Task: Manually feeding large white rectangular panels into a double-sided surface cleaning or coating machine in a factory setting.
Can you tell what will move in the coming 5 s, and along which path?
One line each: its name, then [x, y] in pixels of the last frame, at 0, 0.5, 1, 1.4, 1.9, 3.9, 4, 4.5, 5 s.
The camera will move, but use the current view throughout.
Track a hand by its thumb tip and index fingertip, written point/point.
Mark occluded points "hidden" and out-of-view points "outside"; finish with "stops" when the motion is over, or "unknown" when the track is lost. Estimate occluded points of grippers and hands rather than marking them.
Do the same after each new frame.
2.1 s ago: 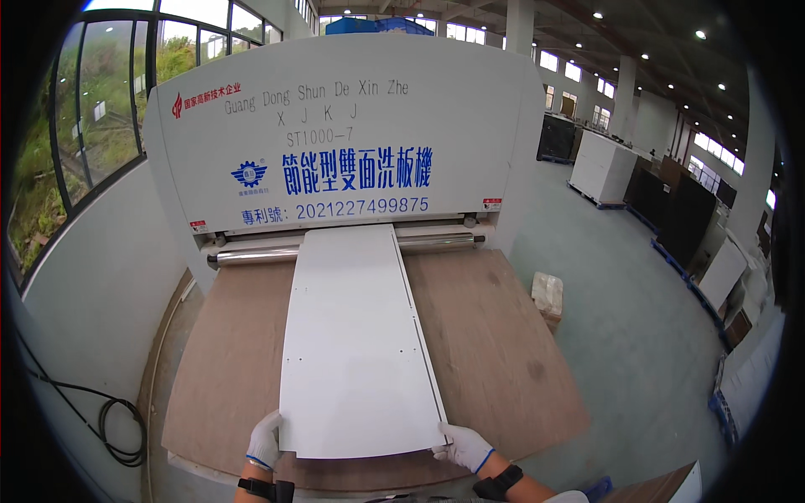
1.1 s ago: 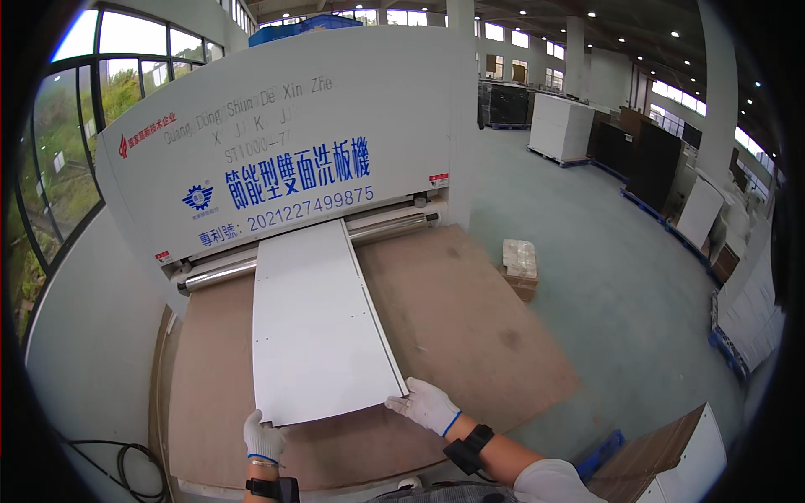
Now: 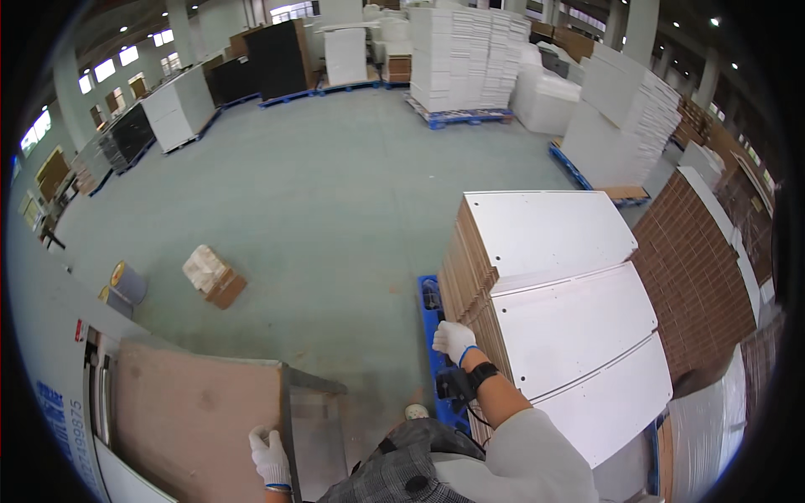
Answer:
large white rectangular panel: [553, 235] [549, 235] [553, 239] [541, 260] [543, 264] [214, 225] [158, 334] outside outside
left hand: [273, 433]/[266, 430] [280, 433]/[265, 425] [279, 428]/[264, 421] [296, 396]/[279, 383] [389, 360]/[386, 334] outside/[264, 501] outside outside outside
right hand: [439, 324]/[434, 325] [487, 272]/[493, 272] [487, 277]/[494, 281] [502, 303]/[508, 303] [524, 312]/[512, 311] [325, 287]/[316, 286] [270, 319]/[266, 321] [196, 456]/[219, 456] [189, 488]/[209, 481]

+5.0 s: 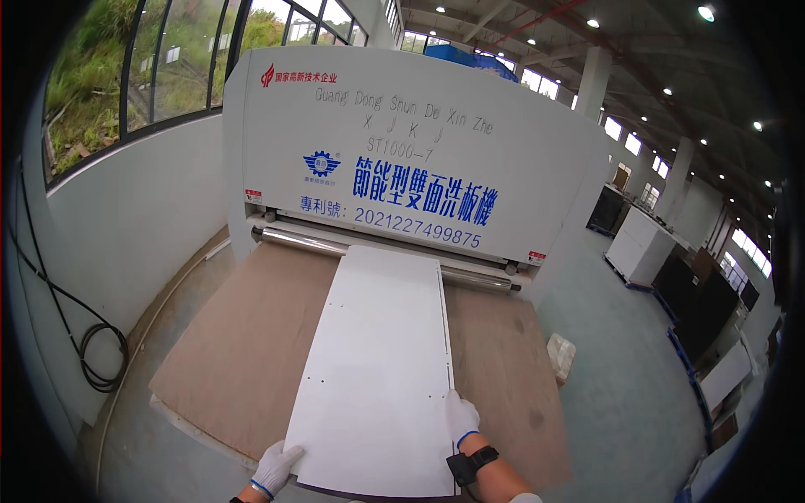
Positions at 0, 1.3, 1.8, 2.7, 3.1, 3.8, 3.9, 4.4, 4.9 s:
large white rectangular panel: [381, 350] [444, 350] [570, 369] stops
left hand: [299, 448]/[304, 447] [279, 372]/[289, 376] [277, 349]/[282, 356] [510, 485]/[528, 468] [504, 484]/[525, 470] [501, 486]/[520, 468] [502, 486]/[521, 469] [505, 486]/[525, 470] outside
right hand: [454, 390]/[452, 407] [506, 494]/[495, 497] outside outside unknown

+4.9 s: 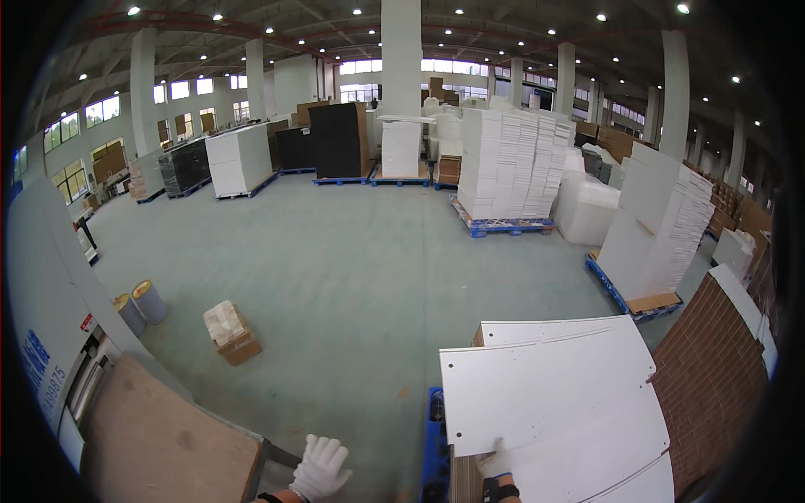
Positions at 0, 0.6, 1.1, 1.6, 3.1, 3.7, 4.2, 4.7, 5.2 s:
large white rectangular panel: [553, 389] [513, 412] [547, 396] [543, 395] [133, 491] outside [125, 502] [127, 500] [118, 499]
left hand: [350, 476]/[347, 457] [411, 465]/[420, 447] [474, 448]/[475, 437] [417, 468]/[420, 455] unknown
right hand: [501, 438]/[491, 433] [440, 465]/[426, 460] [469, 425]/[457, 419] [442, 441]/[442, 431] [183, 471]/[201, 482] [147, 496]/outside outside [276, 500]/outside [357, 496]/outside

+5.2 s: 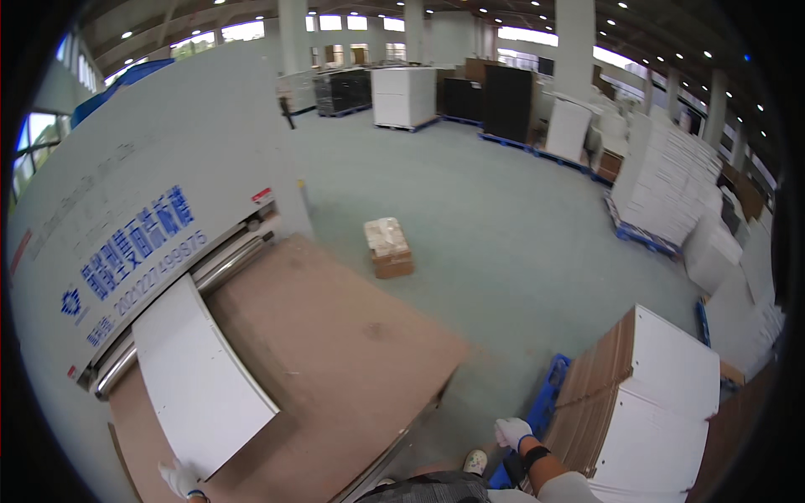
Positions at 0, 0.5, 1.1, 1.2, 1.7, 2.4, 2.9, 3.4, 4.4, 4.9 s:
large white rectangular panel: [195, 373] [182, 335] [172, 305] [172, 305] [172, 305] [172, 305] [172, 305] [172, 305] [172, 305] hidden
large white rectangular panel: [675, 362] [675, 362] [677, 364] [676, 365] [660, 386] [655, 379] [663, 372] [668, 378] [364, 256] [215, 390]
left hand: [173, 453]/[163, 458] [268, 368]/[236, 356] [356, 334]/[354, 302] [365, 334]/[364, 303] [453, 338]/[458, 308] [576, 403]/[591, 382] [619, 381]/[623, 371] [633, 380]/[627, 375] [361, 473]/[348, 467] outside
right hand: [501, 422]/[497, 431] [603, 391]/[604, 395] [624, 371]/[632, 374] [623, 374]/[630, 379] [628, 414]/[630, 420] [599, 406]/[594, 401] [615, 385]/[606, 381] [564, 393]/[567, 386] [493, 301]/[476, 301] [329, 362]/[343, 378]

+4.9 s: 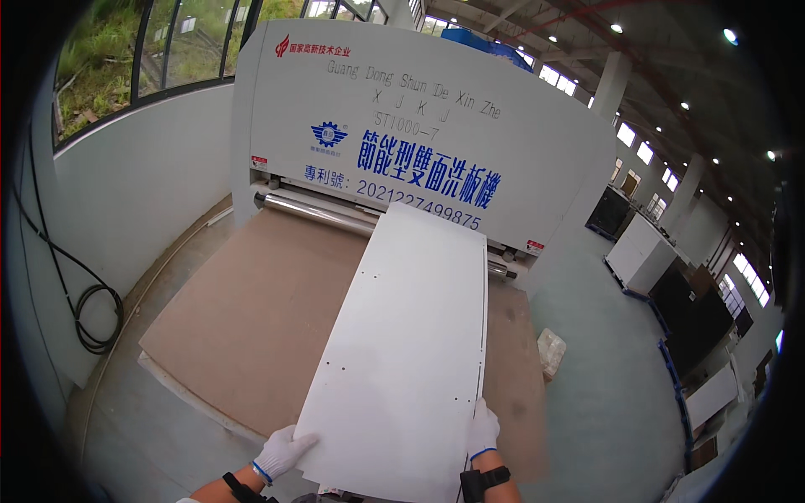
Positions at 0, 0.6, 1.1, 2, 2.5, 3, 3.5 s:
large white rectangular panel: [410, 334] [374, 326] [370, 309] [360, 290] [362, 262] [395, 228] [395, 228]
left hand: [316, 439]/[313, 435] [282, 401]/[283, 406] [277, 362]/[283, 371] [279, 321]/[281, 327] [348, 324]/[327, 302] [543, 404]/[555, 384] [579, 436]/[595, 418]
right hand: [483, 399]/[471, 415] [441, 370]/[435, 385] [461, 403]/[451, 408] outside outside outside outside

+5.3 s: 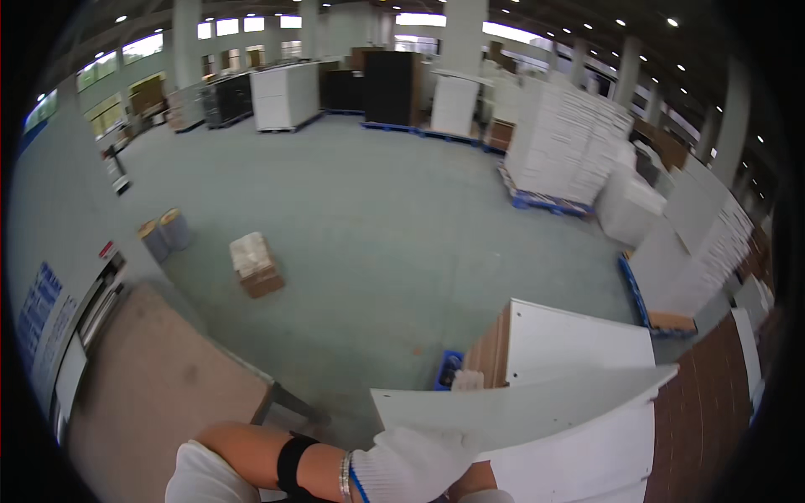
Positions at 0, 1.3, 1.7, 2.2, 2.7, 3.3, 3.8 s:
large white rectangular panel: [528, 409] [95, 398] [100, 457] [96, 463] [91, 453] [94, 447] [97, 449]
left hand: [445, 461]/[458, 433] outside outside unknown
right hand: [457, 390]/[455, 389] [190, 370]/[189, 372] [155, 408]/[171, 422] [141, 418]/[156, 426] [164, 420]/[168, 431] [246, 433]/[247, 443] [257, 434]/[258, 444]

